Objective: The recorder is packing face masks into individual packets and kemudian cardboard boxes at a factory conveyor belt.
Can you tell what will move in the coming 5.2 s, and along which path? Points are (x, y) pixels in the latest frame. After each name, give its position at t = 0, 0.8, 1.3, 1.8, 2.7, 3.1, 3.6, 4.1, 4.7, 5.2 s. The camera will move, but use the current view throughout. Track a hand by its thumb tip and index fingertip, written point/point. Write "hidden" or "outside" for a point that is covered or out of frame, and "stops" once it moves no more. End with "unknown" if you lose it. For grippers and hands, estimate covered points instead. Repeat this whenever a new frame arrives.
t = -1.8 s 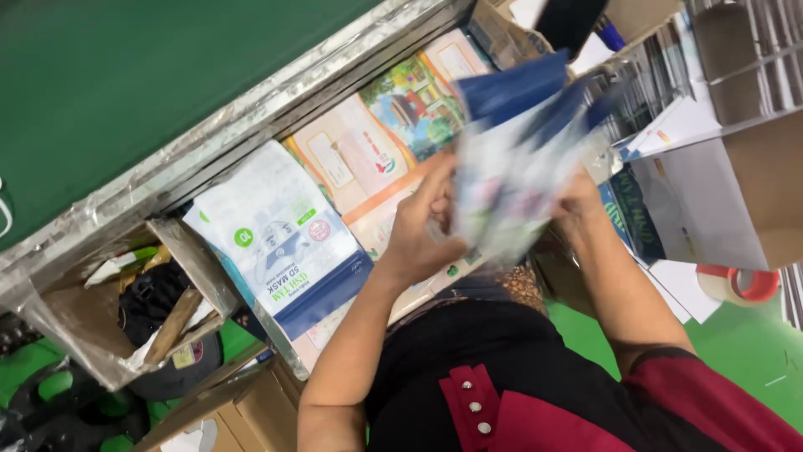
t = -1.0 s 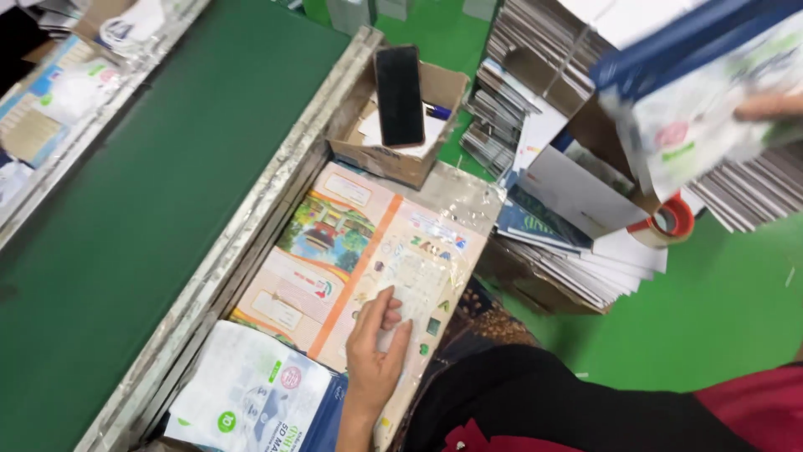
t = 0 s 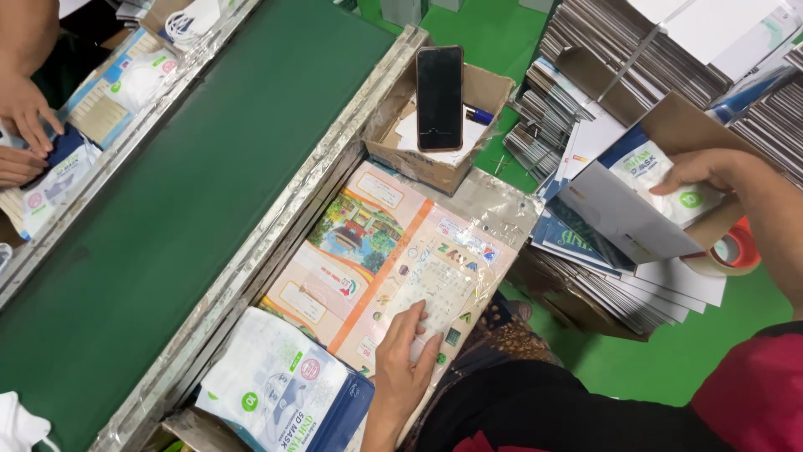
bunch of white and blue mask packets: (662, 182) (636, 175) (634, 187) (632, 199) hidden hidden hidden hidden hidden hidden
white and navy printed mask box: (659, 195) (659, 195) (659, 195) (603, 236) (729, 178) (641, 206) (686, 178) (661, 183) (641, 198) (650, 207)
orange tape dispenser: (728, 247) (728, 247) (728, 247) (728, 247) (728, 247) (728, 247) (728, 247) (708, 235) (695, 233) (739, 226)
left hand: (439, 337)/(421, 303) (461, 339)/(447, 306) (459, 354)/(444, 322) (495, 320)/(487, 285) (613, 206)/(612, 201) (613, 240)/(610, 228) (592, 202)/(593, 153) (611, 190)/(615, 162) (614, 201)/(593, 173) (621, 209)/(603, 175)
right hand: (653, 196)/(644, 183) (646, 192)/(652, 165) unknown

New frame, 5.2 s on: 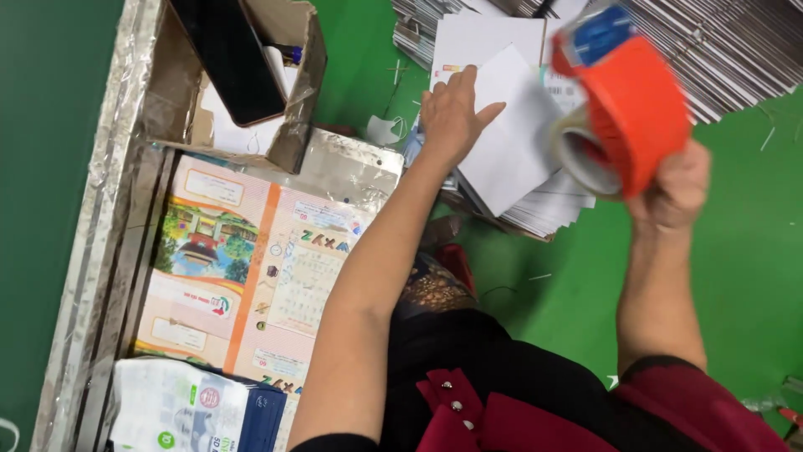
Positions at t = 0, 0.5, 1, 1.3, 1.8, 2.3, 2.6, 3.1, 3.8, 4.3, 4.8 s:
white and navy printed mask box: (508, 132) (481, 150) (481, 150) (481, 150) (485, 144) (498, 121) (500, 120) (488, 119) (461, 83) outside outside
orange tape dispenser: (621, 110) (543, 122) (540, 127) (535, 149) (533, 133) (586, 216) (582, 223) (557, 228) (594, 149) (582, 175) (582, 175)
left hand: (502, 108)/(474, 70) (461, 36)/(484, 61) (487, 56)/(493, 63) (456, 44)/(456, 45) (489, 72)/(471, 80) (499, 60)/(491, 53) (544, 165)/(533, 121) (525, 157)/(522, 121) (471, 94)/(433, 61) outside outside
right hand: (666, 163)/(652, 159) (587, 152)/(566, 134) (585, 160)/(562, 143) (569, 158)/(556, 150) (564, 137)/(551, 138) (614, 229)/(607, 225) (594, 228)/(591, 230) (557, 229)/(590, 220) (581, 168)/(611, 146) (599, 145)/(639, 113) unknown

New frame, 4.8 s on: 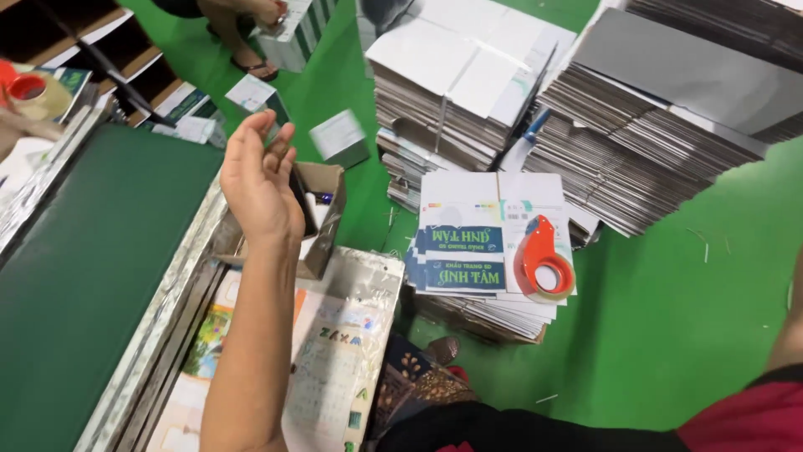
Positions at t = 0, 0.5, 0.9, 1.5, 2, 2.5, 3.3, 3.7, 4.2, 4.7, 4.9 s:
orange tape dispenser: (542, 261) (542, 261) (542, 261) (542, 261) (542, 261) (542, 261) (542, 261) (542, 261) (542, 261) (557, 272) (579, 259)
white and navy printed mask box: hidden (579, 189) (494, 279) (495, 277) (497, 246) (502, 224) (492, 251) (486, 245) (483, 224) (478, 239) (475, 241)
left hand: (243, 132)/(257, 117) (410, 225)/(336, 157) (470, 222)/(418, 162) (451, 222)/(412, 166) (420, 220)/(406, 158) (476, 232)/(464, 222) (504, 274)/(505, 250) (477, 279)/(416, 230) (470, 196)/(452, 168) (463, 196)/(450, 190) (458, 198)/(442, 187)

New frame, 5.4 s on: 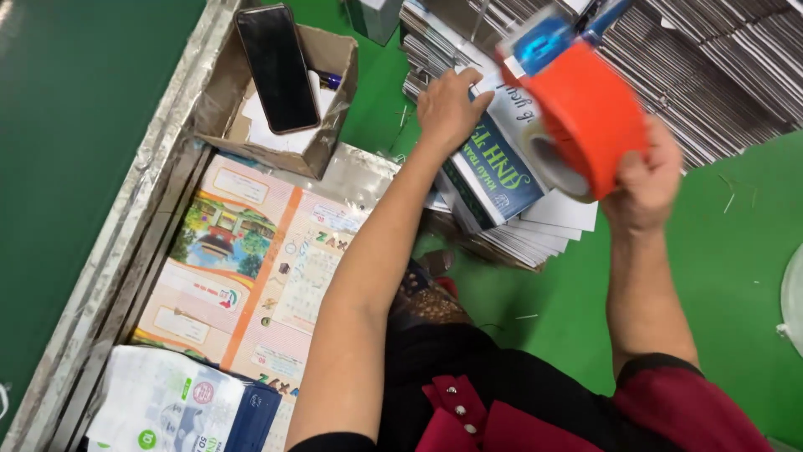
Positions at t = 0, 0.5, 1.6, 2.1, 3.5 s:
orange tape dispenser: (580, 113) (542, 140) (551, 178) (547, 184) (637, 203)
white and navy printed mask box: (496, 153) (480, 159) (480, 159) (486, 146) (634, 107)
left hand: (491, 98)/(478, 80) (471, 38)/(484, 78) (472, 45)/(479, 49) (481, 86)/(462, 64) (513, 87)/(493, 66)
right hand: (634, 160)/(621, 127) (592, 169)/(577, 151) (592, 192)/(584, 186) (590, 183)/(581, 184) (617, 221)/(643, 221)

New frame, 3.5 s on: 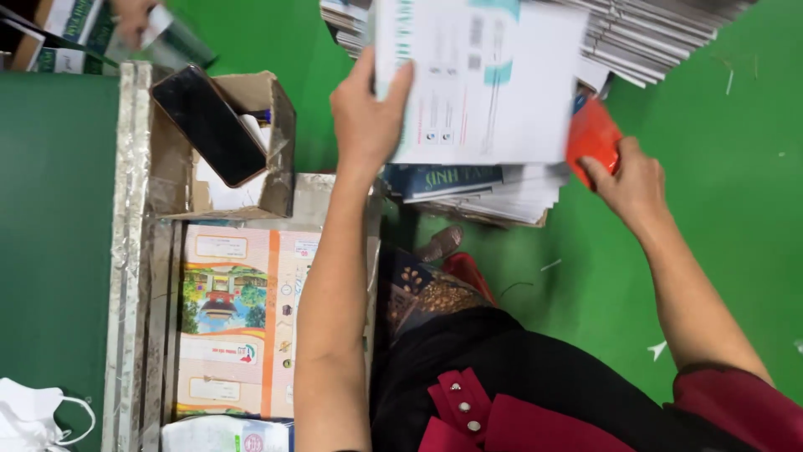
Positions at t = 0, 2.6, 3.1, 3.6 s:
left hand: (413, 74)/(388, 59) (281, 348)/(244, 360) (267, 367)/(238, 386) (291, 417)/(269, 437)

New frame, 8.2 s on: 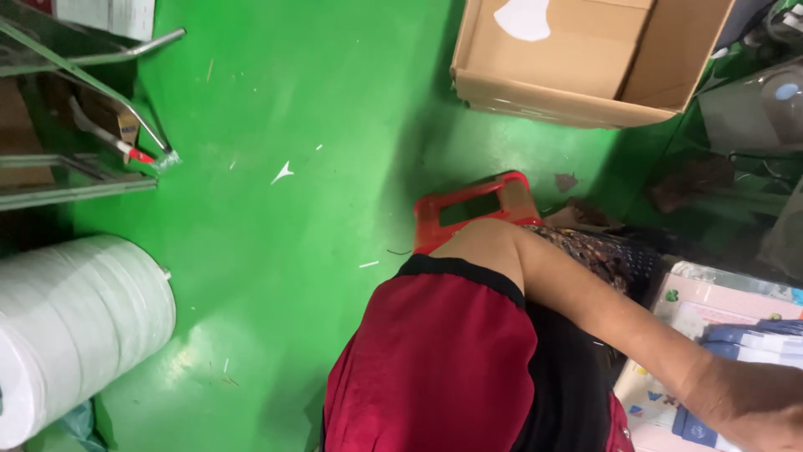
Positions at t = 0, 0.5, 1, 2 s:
left hand: outside/(798, 442) outside outside (730, 305)/(799, 311)

